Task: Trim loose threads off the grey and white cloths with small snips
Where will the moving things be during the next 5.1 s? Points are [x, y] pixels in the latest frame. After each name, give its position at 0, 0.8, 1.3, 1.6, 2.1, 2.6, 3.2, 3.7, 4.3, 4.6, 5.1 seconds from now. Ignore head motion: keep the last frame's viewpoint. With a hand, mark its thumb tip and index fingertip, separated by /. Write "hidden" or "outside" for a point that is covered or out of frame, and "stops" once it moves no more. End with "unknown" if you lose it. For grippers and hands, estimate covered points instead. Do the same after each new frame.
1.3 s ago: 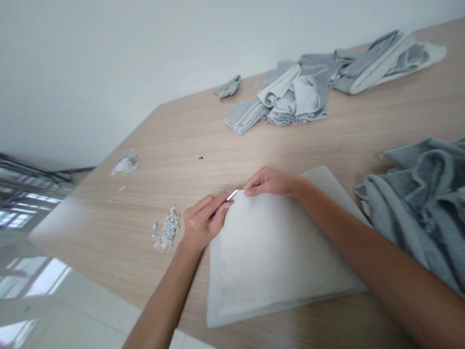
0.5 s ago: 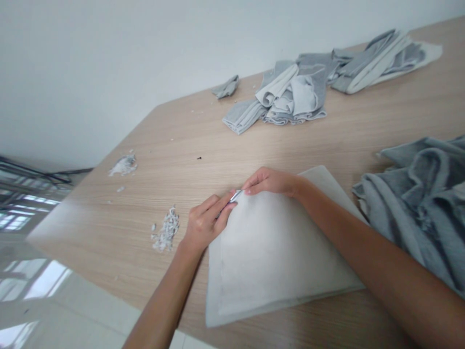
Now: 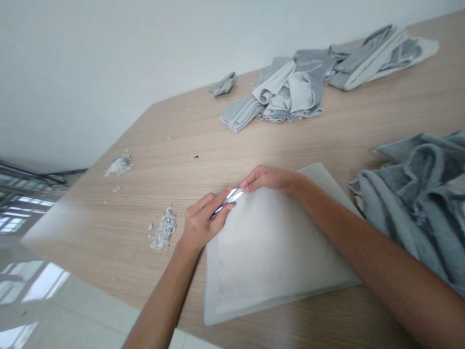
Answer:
small purple thread snips: [227, 202] [229, 201] [233, 199] [233, 198] [232, 197] [234, 197] [235, 197] stops

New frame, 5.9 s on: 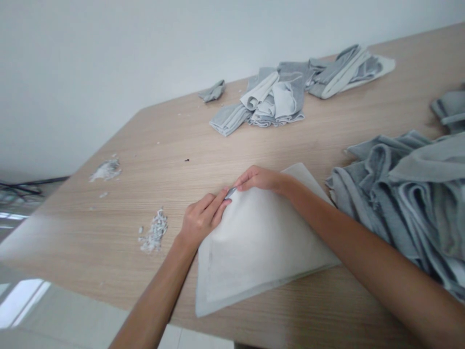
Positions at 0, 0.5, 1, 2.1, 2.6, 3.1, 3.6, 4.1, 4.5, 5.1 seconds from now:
left hand: [226, 204]/[228, 190] [225, 204]/[228, 190] [226, 203]/[227, 188] [228, 204]/[230, 189] [228, 205]/[231, 189] [231, 204]/[233, 187] [228, 205]/[234, 190] [226, 203]/[229, 186] [224, 198]/[228, 183] [234, 198]/[238, 183]

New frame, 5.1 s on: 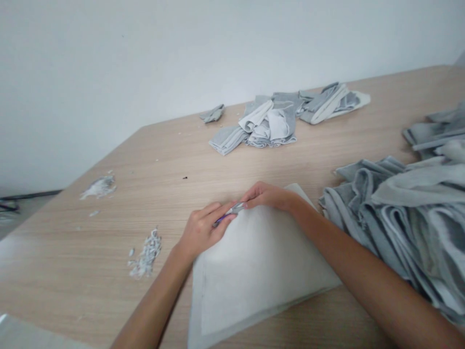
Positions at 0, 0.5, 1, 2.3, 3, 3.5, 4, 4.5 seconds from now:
small purple thread snips: [229, 213] [236, 209] stops

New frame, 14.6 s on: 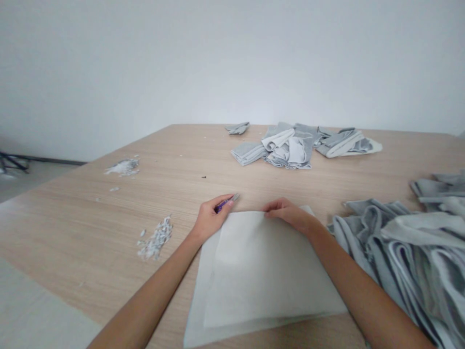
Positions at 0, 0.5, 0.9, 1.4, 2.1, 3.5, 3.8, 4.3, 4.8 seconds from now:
small purple thread snips: [226, 203] [228, 205] [228, 206] [256, 202] [270, 214] [277, 211] stops
left hand: [234, 203]/[235, 197] [236, 204]/[237, 199] [236, 206]/[237, 200] [265, 208]/[268, 197] [275, 219]/[278, 206] stops
right hand: [265, 218]/[261, 218] [269, 217]/[261, 218] [281, 214]/[277, 216] [287, 213]/[281, 214] [284, 212]/[280, 214] [286, 213]/[283, 214] stops

